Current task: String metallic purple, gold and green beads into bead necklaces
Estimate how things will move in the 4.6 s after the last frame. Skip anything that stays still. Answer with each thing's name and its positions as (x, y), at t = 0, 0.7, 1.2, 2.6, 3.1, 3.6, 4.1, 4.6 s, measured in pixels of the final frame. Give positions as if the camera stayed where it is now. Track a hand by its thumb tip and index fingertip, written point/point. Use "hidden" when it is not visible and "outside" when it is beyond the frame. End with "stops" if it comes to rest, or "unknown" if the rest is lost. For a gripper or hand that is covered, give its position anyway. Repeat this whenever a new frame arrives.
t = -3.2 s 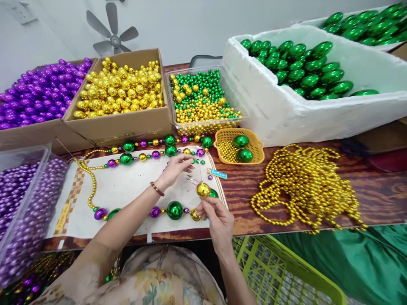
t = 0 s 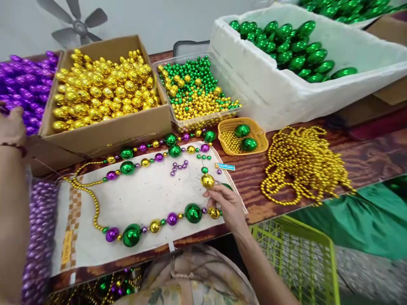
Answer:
long beading needle: (203, 165) (195, 179) (189, 181) (195, 183) (200, 172) (207, 167) (196, 167) (195, 167)
medium gold bead: (207, 181) (207, 198) (204, 201) (209, 202) (216, 198) (221, 194) (218, 196) (216, 196)
small green bead: (205, 170) (198, 184) (193, 187) hidden (205, 191) (210, 182) (206, 182) (205, 182)
medium purple bead: hidden (170, 165) (176, 166) (201, 190) (207, 182) (211, 174) (203, 176) (202, 177)
small gold bead: hidden hidden hidden hidden hidden (203, 137) (191, 159) (192, 160)
left hand: (25, 106)/(21, 101) (167, 161)/(170, 159) (171, 160)/(174, 164) (201, 129)/(202, 127) (192, 114)/(197, 114) (203, 135)/(202, 134) (190, 156)/(193, 156) (192, 158)/(194, 156)
right hand: (210, 191)/(209, 194) (215, 210)/(211, 209) (213, 214)/(209, 215) (216, 207)/(212, 211) (224, 203)/(219, 209) (229, 203)/(225, 208) (225, 205)/(224, 210) (223, 205)/(222, 210)

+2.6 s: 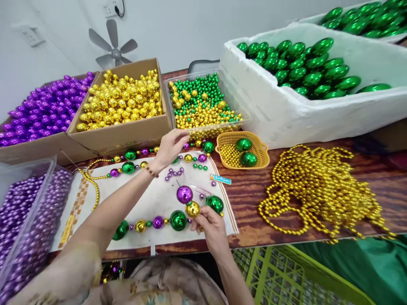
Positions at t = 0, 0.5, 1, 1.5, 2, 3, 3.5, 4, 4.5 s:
long beading needle: (180, 187) (188, 178) (193, 173) (182, 171) (182, 172) (206, 173) (210, 173) (213, 165) (272, 106)
partly strung bead necklace: (158, 222) (158, 222) (158, 222) (158, 222) (158, 222) (158, 222) (158, 224) (157, 224) (155, 234)
medium gold bead: (192, 208) (199, 207) (205, 202) (203, 202) (201, 203) (183, 196) (187, 198) (186, 196) (197, 193)
small green bead: hidden (195, 199) (200, 190) (197, 189) (196, 189) hidden hidden hidden hidden
medium purple bead: (184, 194) (192, 189) (196, 180) (189, 181) (188, 182) (197, 184) (196, 187) stops
small gold bead: hidden hidden (187, 144) (169, 165) (171, 166) hidden hidden hidden hidden
left hand: (190, 137)/(192, 135) (193, 124)/(197, 124) (187, 142)/(188, 141) (173, 159)/(176, 159) (174, 161)/(178, 160) (211, 175)/(210, 182) (206, 178)/(208, 181) (206, 181)/(208, 181) (202, 181)/(205, 179)
right hand: (195, 212)/(193, 217) (204, 210)/(201, 217) (208, 211)/(205, 216) (203, 212)/(203, 218) (202, 212)/(202, 218) (205, 170)/(207, 173) (213, 163)/(217, 165) (210, 159)/(212, 164) (245, 134)/(241, 144)

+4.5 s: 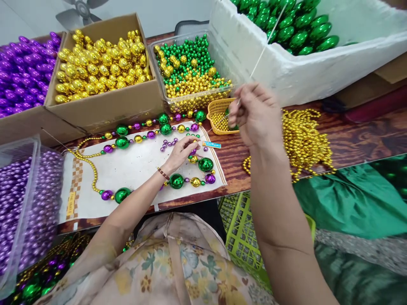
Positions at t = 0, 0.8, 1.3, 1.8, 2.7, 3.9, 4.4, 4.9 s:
long beading needle: (266, 46) (250, 40) (161, 71) hidden hidden (224, 142) (180, 154) (178, 154)
medium gold bead: (193, 158) (205, 160) (212, 161) stops
medium purple bead: (193, 152) (193, 156) (192, 161) (196, 163) stops
large green bead: (237, 124) (237, 124) (237, 124) (237, 124) (241, 120) (210, 124) (161, 124) (160, 125)
left hand: (198, 143)/(200, 141) (186, 156)/(187, 155) (187, 162)/(188, 163) (187, 162)/(188, 163) (248, 125)/(242, 117) (214, 117)/(212, 112) (150, 117)/(161, 113) (149, 118)/(157, 116)
right hand: (239, 82)/(235, 95) (227, 64)/(225, 85) (164, 78)/(170, 98) unknown

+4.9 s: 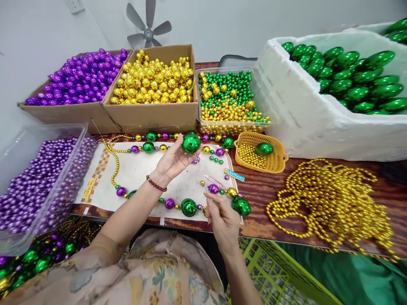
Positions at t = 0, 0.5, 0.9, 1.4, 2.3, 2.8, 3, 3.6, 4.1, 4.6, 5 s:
long beading needle: (202, 175) (203, 175) (202, 177) (218, 170) (207, 175) (201, 172) (201, 173) (198, 165) (222, 160) (249, 145) (379, 71)
large green bead: (191, 142) (196, 149) (201, 161) (219, 180) (213, 187) (208, 189) (208, 189) (202, 177) (202, 181) (200, 178) (204, 181)
small purple bead: hidden hidden hidden hidden (197, 155) (193, 155) (192, 156) (199, 165) hidden hidden hidden
left hand: (184, 135)/(192, 134) (190, 141)/(197, 137) (196, 155)/(202, 149) (196, 164)/(199, 158) (198, 152)/(202, 151) (193, 152)/(196, 153) (193, 153)/(196, 153) (201, 158)/(204, 161) (217, 170)/(215, 178) (214, 167)/(213, 172) (204, 172)/(209, 173)
right hand: (208, 200)/(203, 195) (207, 194)/(201, 191) (203, 186)/(199, 179) (217, 187)/(216, 192) (217, 198)/(216, 205) (213, 201)/(212, 206) (212, 201)/(211, 207) (203, 189)/(202, 194) (234, 153)/(231, 158) (245, 146)/(240, 151) (313, 102)/(300, 115)

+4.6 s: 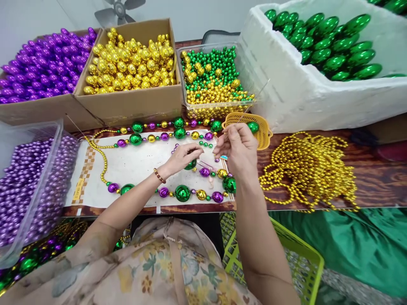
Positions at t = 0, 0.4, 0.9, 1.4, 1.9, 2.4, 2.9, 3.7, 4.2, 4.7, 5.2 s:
long beading needle: (234, 124) (359, 16) outside (197, 110) (187, 141) (184, 143) (173, 159) (168, 162) (168, 162) (168, 162) (173, 159)
large green bead: (190, 164) (195, 166) (189, 172) stops
medium gold bead: hidden hidden hidden hidden hidden (149, 60) (152, 135) (150, 136) (151, 136) (152, 137) (166, 148)
left hand: (203, 151)/(202, 157) (195, 157)/(199, 158) (186, 163)/(189, 164) (163, 154)/(166, 153) (150, 79)/(152, 79) (157, 74)/(157, 62) (151, 133)/(153, 127) (149, 133)/(151, 130) (149, 132)/(151, 130) (152, 134)/(152, 131) (165, 148)/(167, 143)
right hand: (230, 125)/(226, 132) (292, 65)/(280, 82) (244, 57)/(235, 71) (186, 135)/(184, 135) (184, 157)/(182, 161) (184, 159)/(181, 160) (178, 172)/(174, 170) (175, 176)/(170, 176) (175, 176)/(171, 176) (175, 176)/(171, 177) (174, 168)/(170, 169)

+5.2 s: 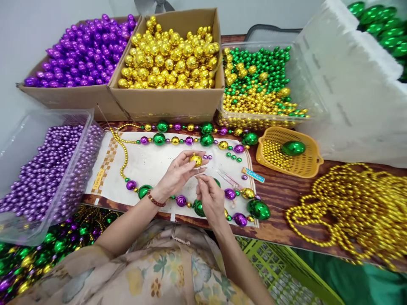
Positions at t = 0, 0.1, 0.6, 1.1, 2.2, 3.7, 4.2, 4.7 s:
long beading needle: (198, 170) (196, 161) (216, 160) (216, 160) (193, 163) hidden hidden (195, 144)
medium gold bead: (196, 160) (196, 165) (214, 178) (216, 181) (201, 179) hidden hidden (203, 162)
small green bead: hidden hidden hidden hidden (183, 143) hidden hidden (199, 154)
left hand: (197, 160)/(197, 153) (200, 166)/(201, 157) (222, 161)/(225, 158) (229, 155)/(233, 156) (183, 139)/(186, 141) unknown
right hand: (199, 181)/(193, 180) (198, 182)/(193, 177) (215, 186)/(210, 188) (217, 189)/(213, 191) (206, 190)/(202, 190) unknown

